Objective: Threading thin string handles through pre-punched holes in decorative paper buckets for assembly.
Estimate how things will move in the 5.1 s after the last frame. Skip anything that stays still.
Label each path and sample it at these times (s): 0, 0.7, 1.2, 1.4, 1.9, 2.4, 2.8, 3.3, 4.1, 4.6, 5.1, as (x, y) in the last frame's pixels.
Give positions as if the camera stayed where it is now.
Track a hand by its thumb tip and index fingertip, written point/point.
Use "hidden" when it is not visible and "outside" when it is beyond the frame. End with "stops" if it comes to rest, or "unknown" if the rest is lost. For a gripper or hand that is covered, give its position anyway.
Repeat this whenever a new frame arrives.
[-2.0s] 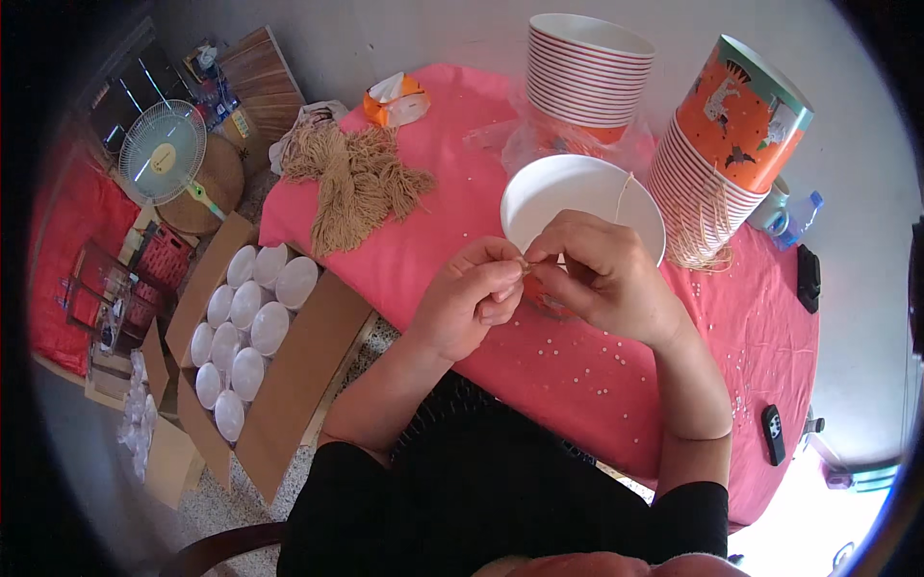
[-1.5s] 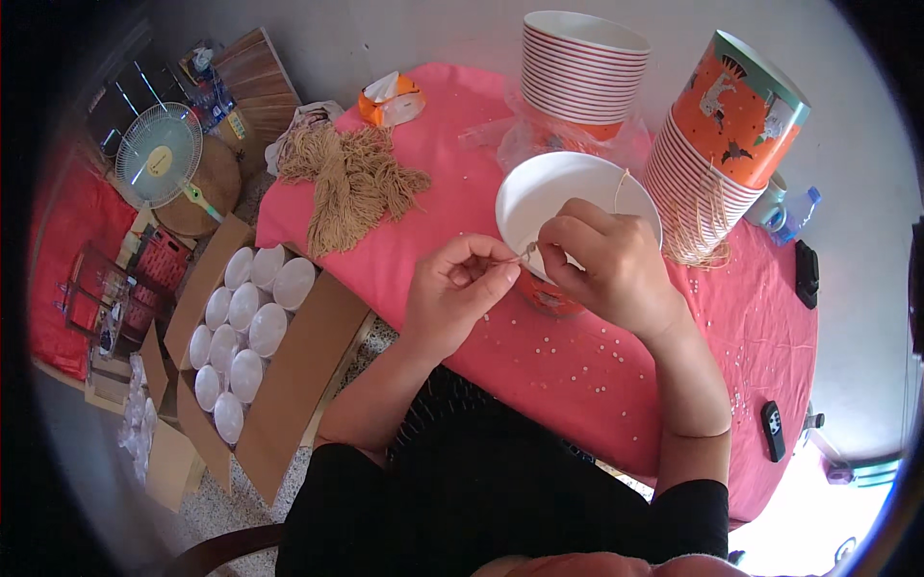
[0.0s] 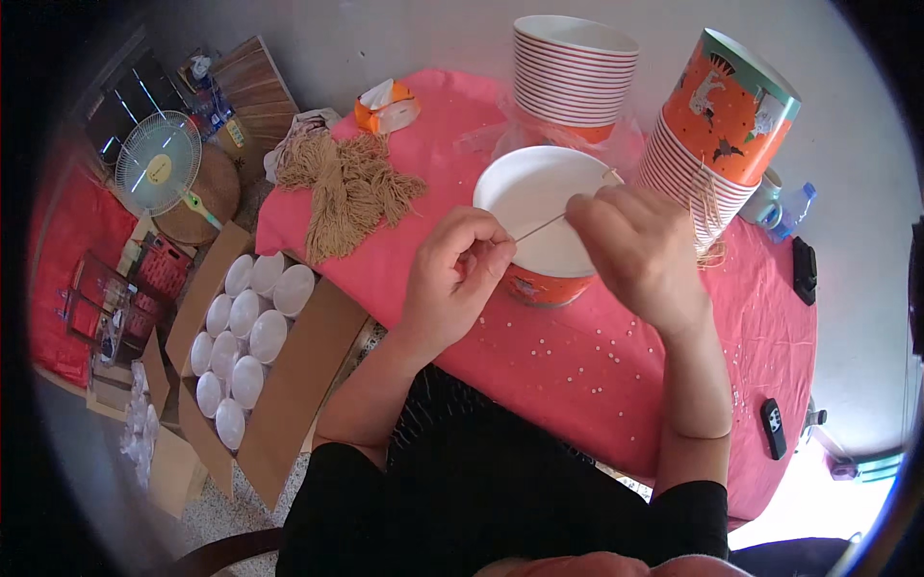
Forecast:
orange Halloween paper bucket: (552, 225) (562, 232) (523, 224) (524, 235) (675, 58) (750, 74) (733, 107) (733, 108) (726, 99) stops
orange Halloween paper bucket: (576, 48) (576, 48) (576, 48) (576, 48) (576, 48) (576, 48) (576, 48) (576, 48) (557, 41) (557, 33) (527, 8)
thin tan string: (541, 228) (569, 213) (511, 203) (513, 197) (640, 162) (749, 143) (754, 168) (754, 168) hidden hidden hidden
left hand: (511, 250)/(506, 241) (497, 269)/(498, 240) (439, 229)/(436, 212) (435, 218)/(444, 212) (501, 212)/(504, 207) (512, 231)/(513, 225) (515, 235)/(516, 228) (513, 235)/(515, 228) (517, 233)/(517, 229) (518, 236)/(518, 230) (492, 200)/(491, 189)
right hand: (586, 233)/(582, 214) (641, 178)/(649, 172) (603, 291)/(587, 224) (590, 292)/(569, 215) (759, 3)/outside (809, 30)/(807, 49) (789, 79)/(793, 105) (794, 66)/(795, 90) (590, 51)/(589, 44) (595, 49)/(603, 41) (642, 35)/(658, 9)

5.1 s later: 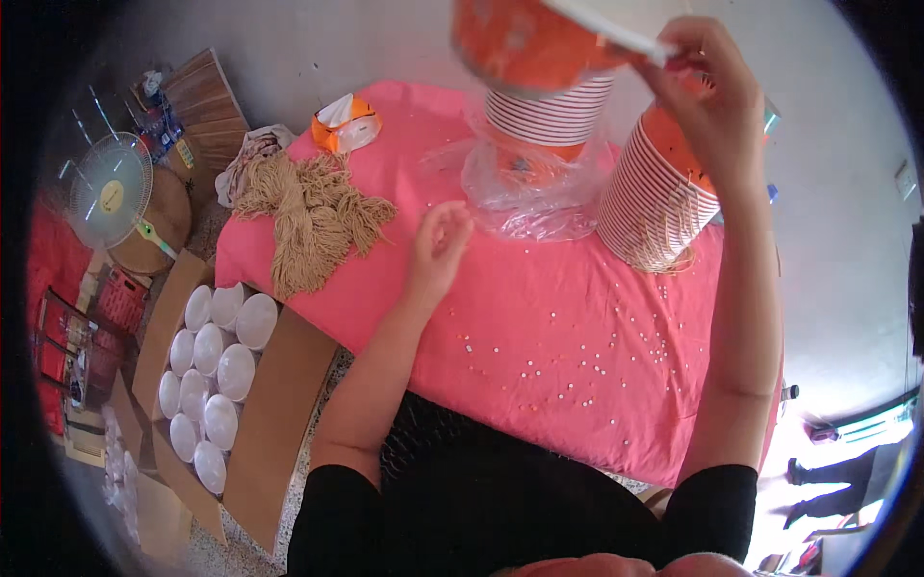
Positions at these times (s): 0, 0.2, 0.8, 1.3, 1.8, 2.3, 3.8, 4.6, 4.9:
orange Halloween paper bucket: (549, 36) (497, 123) (515, 233) (524, 225) (524, 224) (520, 209) (572, 246) stops
left hand: (470, 223)/(467, 211) (403, 195)/(435, 187) (392, 229)/(450, 206) (505, 292)/(462, 197) (509, 291)/(466, 201) (518, 284)/(464, 201) (398, 250)/(398, 238) (497, 275)/(490, 268) (504, 268)/(495, 264)
right hand: (646, 66)/(666, 42) (604, 194)/(618, 161) (608, 226)/(595, 198) (558, 249)/(540, 218) (560, 246)/(555, 212) (554, 220)/(554, 223) (531, 284)/(535, 264) (544, 256)/(541, 250) (543, 258)/(540, 253)

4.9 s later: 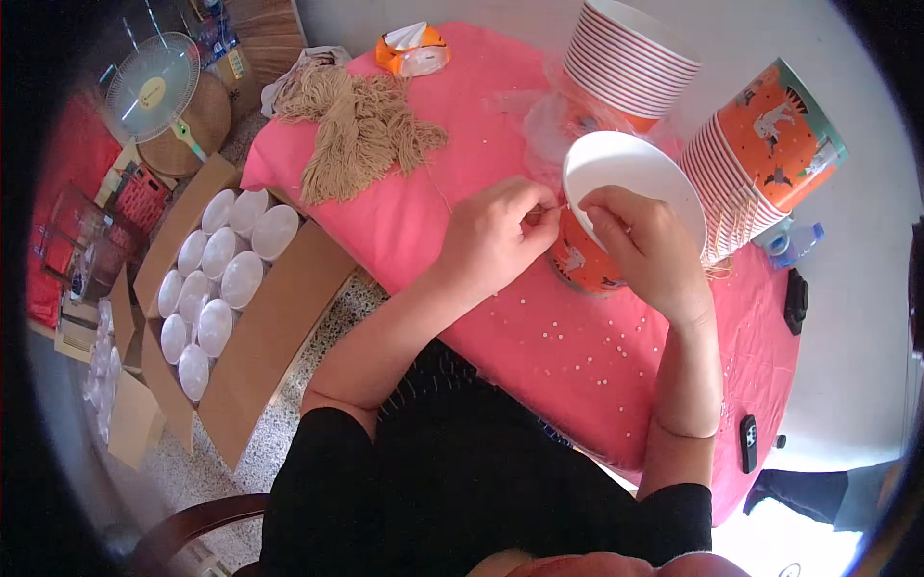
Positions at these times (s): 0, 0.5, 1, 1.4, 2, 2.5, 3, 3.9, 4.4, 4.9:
thin tan string: (543, 212) (550, 210) (559, 206) (585, 201) (665, 232) (609, 244) (609, 243) (611, 222) (619, 223) (599, 246)
left hand: (554, 215)/(545, 208) (553, 214)/(552, 201) (557, 210)/(555, 197) (534, 221)/(529, 202) (476, 225)/(496, 223) (511, 259)/(550, 234) (543, 217)/(556, 202) (576, 203)/(586, 207) (572, 221)/(579, 212) (573, 225)/(579, 217)
right hand: (599, 212)/(595, 208) (598, 210)/(592, 203) (588, 207)/(580, 200) (700, 170)/(695, 162) (896, 269)/(886, 256) (744, 366)/(737, 328) (662, 277)/(664, 272) (629, 221)/(633, 205) (652, 208)/(659, 196) (614, 224)/(620, 214)

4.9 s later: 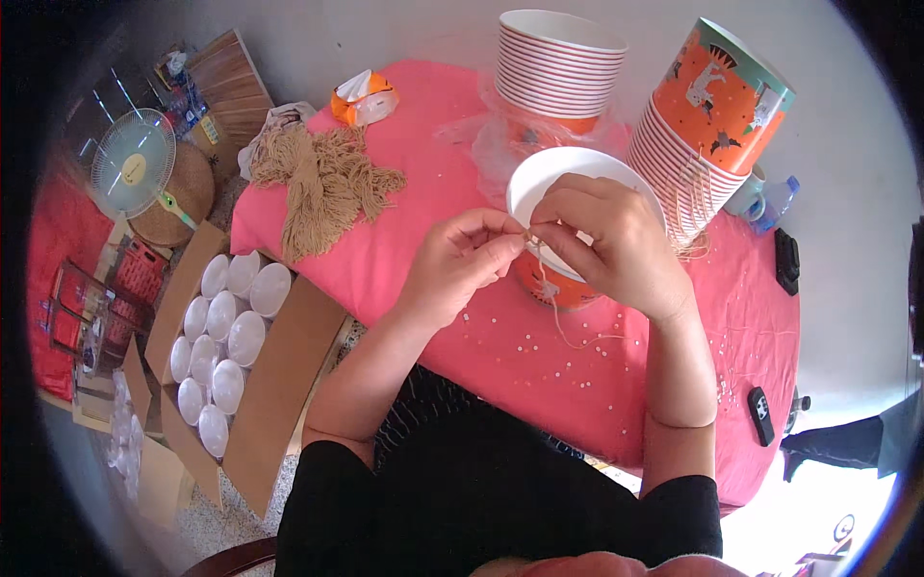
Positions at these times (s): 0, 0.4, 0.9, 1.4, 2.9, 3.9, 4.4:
thin tan string: (540, 257) (538, 259) (535, 260) (529, 267) (546, 247) (594, 195) (608, 185)
left hand: (514, 242)/(520, 233) (527, 249)/(527, 235) (523, 251)/(518, 235) (501, 230)/(503, 234) (505, 224)/(506, 207) (523, 239)/(520, 231) (523, 266)/(524, 243)
right hand: (547, 233)/(550, 223) (545, 239)/(549, 229) (545, 241)/(544, 237) (535, 246)/(535, 231) (560, 230)/(567, 215) (634, 179)/(639, 176) (646, 167)/(647, 162)

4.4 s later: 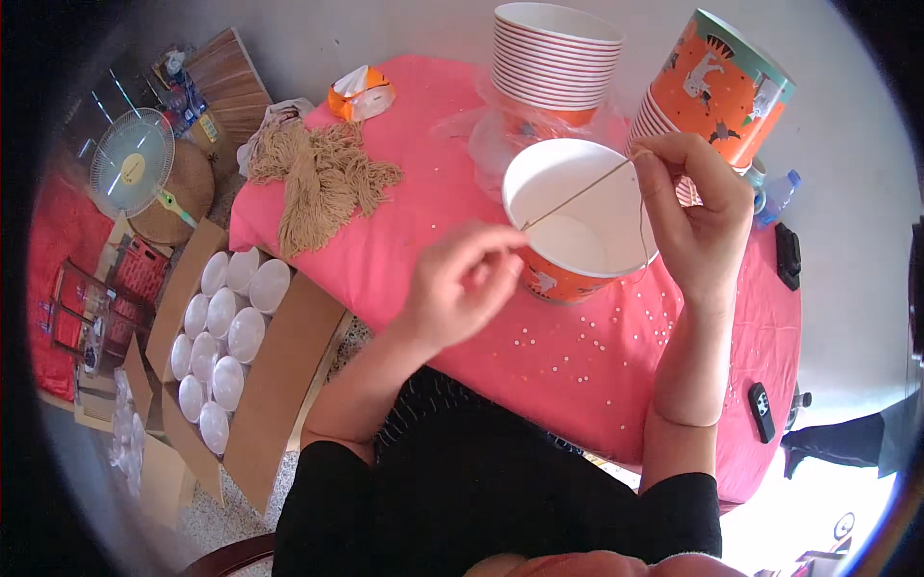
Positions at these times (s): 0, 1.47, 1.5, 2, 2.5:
thin tan string: (603, 176) (577, 182) (574, 182) (521, 235) (532, 206)
left hand: (518, 259)/(519, 236) (492, 251)/(498, 247) (488, 250)/(494, 246) (503, 243)/(505, 229) (496, 262)/(495, 250)
right hand: (642, 157)/(643, 152) (690, 123)/(675, 123) (682, 122)/(667, 124) (545, 241)/(526, 192) (555, 241)/(549, 238)

